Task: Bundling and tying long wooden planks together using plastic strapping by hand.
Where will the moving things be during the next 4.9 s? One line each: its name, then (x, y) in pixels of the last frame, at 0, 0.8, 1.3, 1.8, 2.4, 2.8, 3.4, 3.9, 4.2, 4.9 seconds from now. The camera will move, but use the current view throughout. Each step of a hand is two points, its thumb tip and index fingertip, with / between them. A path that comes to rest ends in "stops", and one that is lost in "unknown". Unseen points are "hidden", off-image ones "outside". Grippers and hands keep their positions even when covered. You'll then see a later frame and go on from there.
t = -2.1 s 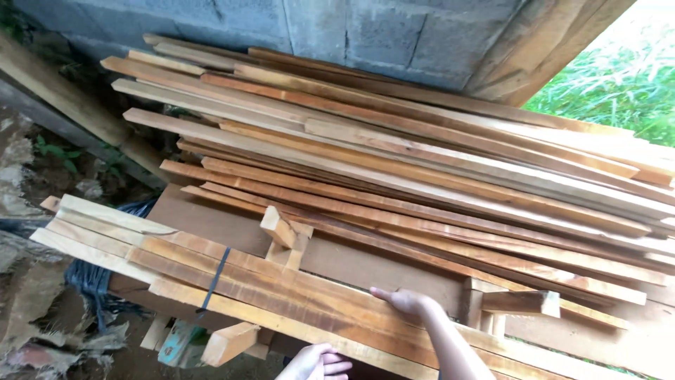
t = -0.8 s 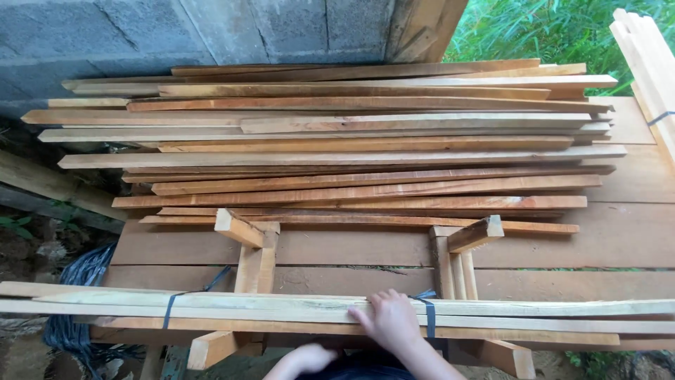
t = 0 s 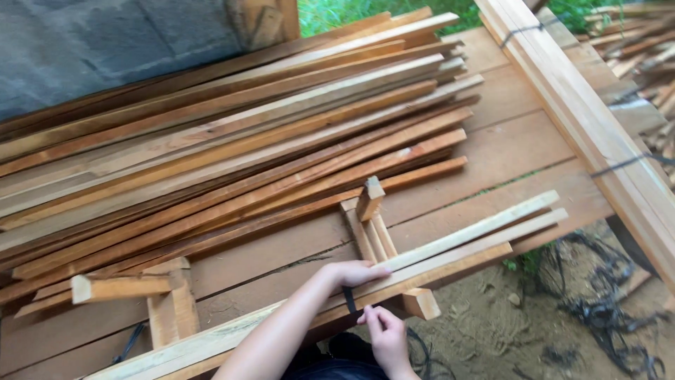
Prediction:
strapped bundle of wooden planks: (248, 332) (259, 337) (251, 333) (216, 343) (218, 339) (197, 351) (188, 362) (175, 371) (176, 369) (231, 358)
left hand: (388, 268)/(383, 275) (394, 265)/(382, 276) (379, 261)/(373, 268) (274, 357)/(256, 301) (255, 344)/(255, 309) (224, 358)/(208, 337) outside outside/(127, 373) outside/(131, 377) (242, 371)/(253, 356)
right hand: (368, 308)/(362, 320) (392, 278)/(375, 278) (387, 282)/(370, 291) (290, 341)/(288, 293) (289, 342)/(293, 302) (234, 344)/(248, 312) outside/(115, 356) outside/(118, 360) outside/(113, 366) (231, 329)/(264, 331)

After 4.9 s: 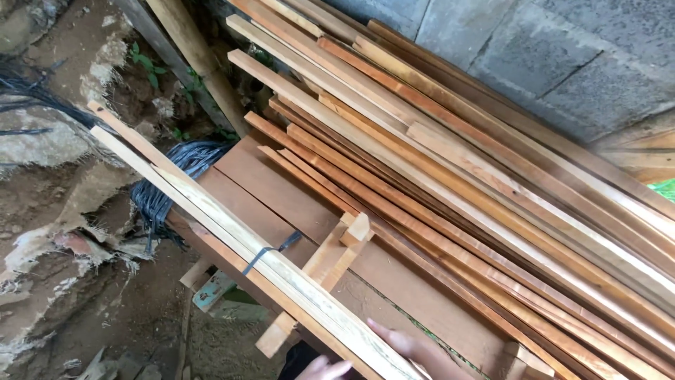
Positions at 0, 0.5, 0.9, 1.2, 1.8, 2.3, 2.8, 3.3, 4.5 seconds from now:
strapped bundle of wooden planks: (343, 332) (361, 317) (372, 302) (382, 302) (379, 288) (381, 294) (378, 291) (365, 292) (393, 299)
left hand: (350, 357)/(354, 349) (379, 344)/(365, 335) (376, 316)/(374, 312) (379, 310)/(370, 312) (348, 267)/(340, 277) (347, 271)/(342, 282) (332, 264)/(329, 270) (322, 269)/(321, 278) (339, 280)/(337, 274)
right hand: (370, 321)/(373, 340) (385, 305)/(383, 319) (394, 298)/(415, 298) (415, 309)/(424, 306) outside/(458, 372) outside/(470, 378) (430, 331)/(447, 319) (412, 294)/(429, 300) (443, 315)/(459, 289)

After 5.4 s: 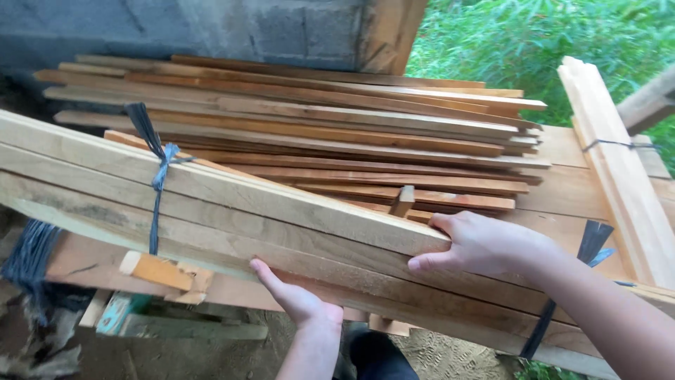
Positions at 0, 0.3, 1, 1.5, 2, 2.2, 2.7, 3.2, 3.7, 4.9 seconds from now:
strapped bundle of wooden planks: (332, 248) (422, 273) (643, 285) (666, 260) (629, 251) (620, 253) (609, 244) (594, 223) (601, 233) (599, 214)
left hand: (251, 267)/(274, 255) (354, 276)/(346, 277) (600, 247)/(578, 253) (645, 212)/(625, 226) (608, 219)/(589, 230) (595, 220)/(578, 234) (584, 204)/(576, 218) (569, 188)/(561, 203) (585, 219)/(557, 221) (592, 234)/(560, 227)
right hand: (411, 267)/(433, 230) (515, 305)/(522, 271) outside outside outside/(661, 320) outside/(653, 316) (659, 277)/(632, 295) (641, 250)/(616, 269) (643, 264)/(634, 274) (656, 268)/(646, 274)

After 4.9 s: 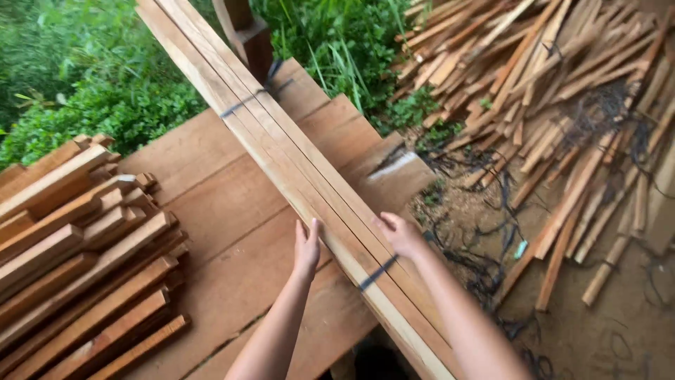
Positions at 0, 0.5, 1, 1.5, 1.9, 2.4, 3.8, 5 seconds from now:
strapped bundle of wooden planks: (314, 190) (333, 182) (363, 202) (357, 195) (367, 199) (368, 192) (353, 201) (339, 211)
left hand: (317, 221)/(302, 218) (407, 314)/(380, 306) (435, 315)/(402, 307) (432, 308)/(406, 298) (441, 319)/(410, 309) (435, 310)/(411, 301) (347, 277)/(340, 274) (322, 231)/(329, 235)
right hand: (376, 221)/(384, 216) (445, 289)/(444, 286) (456, 291)/(451, 286) (456, 294)/(466, 279) (464, 306)/(471, 288) (463, 299)/(472, 283) (407, 258)/(418, 228) (360, 232)/(370, 215)

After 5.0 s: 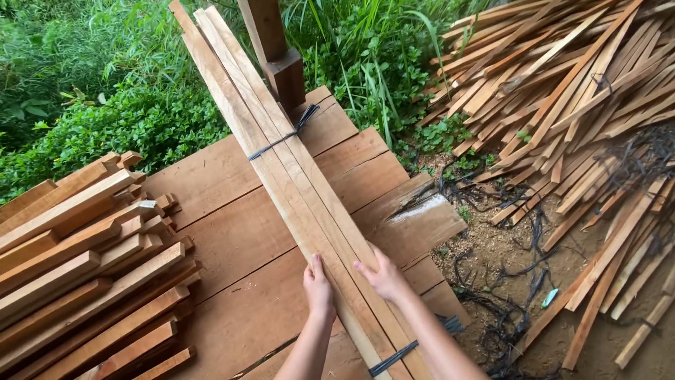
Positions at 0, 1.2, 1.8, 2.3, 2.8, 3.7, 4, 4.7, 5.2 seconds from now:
strapped bundle of wooden planks: (332, 241) (315, 207) (301, 206) (330, 186) (267, 100) stops
long orange-brown wooden plank: (95, 320) (95, 320) (95, 320) (95, 320) (95, 320) (95, 320) (95, 320) (28, 378) outside
left hand: (316, 256)/(323, 259) (344, 306)/(333, 300) (378, 335)/(368, 326) outside/(289, 357) outside outside outside outside outside
right hand: (354, 262)/(367, 242) (411, 300)/(419, 278) (416, 332)/(413, 321) (378, 358)/(385, 325) outside outside outside outside outside

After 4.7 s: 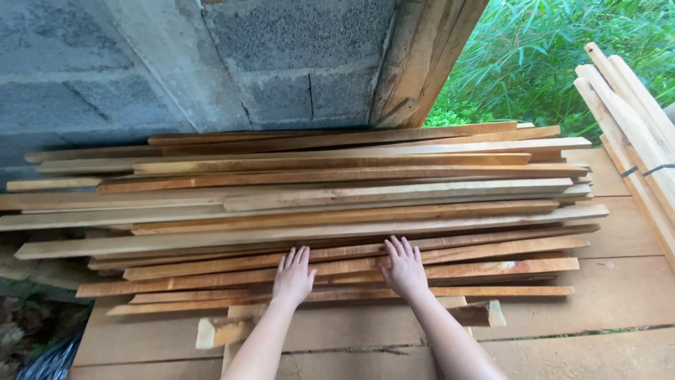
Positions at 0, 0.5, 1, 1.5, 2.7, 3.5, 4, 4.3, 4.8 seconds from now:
long orange-brown wooden plank: (353, 251) (350, 256) (352, 265) (356, 352) (349, 353) outside stops
left hand: (315, 271)/(304, 247) (315, 276)/(303, 251) (329, 282)/(312, 259) (334, 366)/(314, 366) (320, 361)/(310, 339) outside outside outside outside
right hand: (380, 265)/(389, 240) (382, 269)/(389, 241) (388, 273)/(389, 252) (382, 363)/(401, 347) (369, 359)/(385, 345) outside outside outside outside

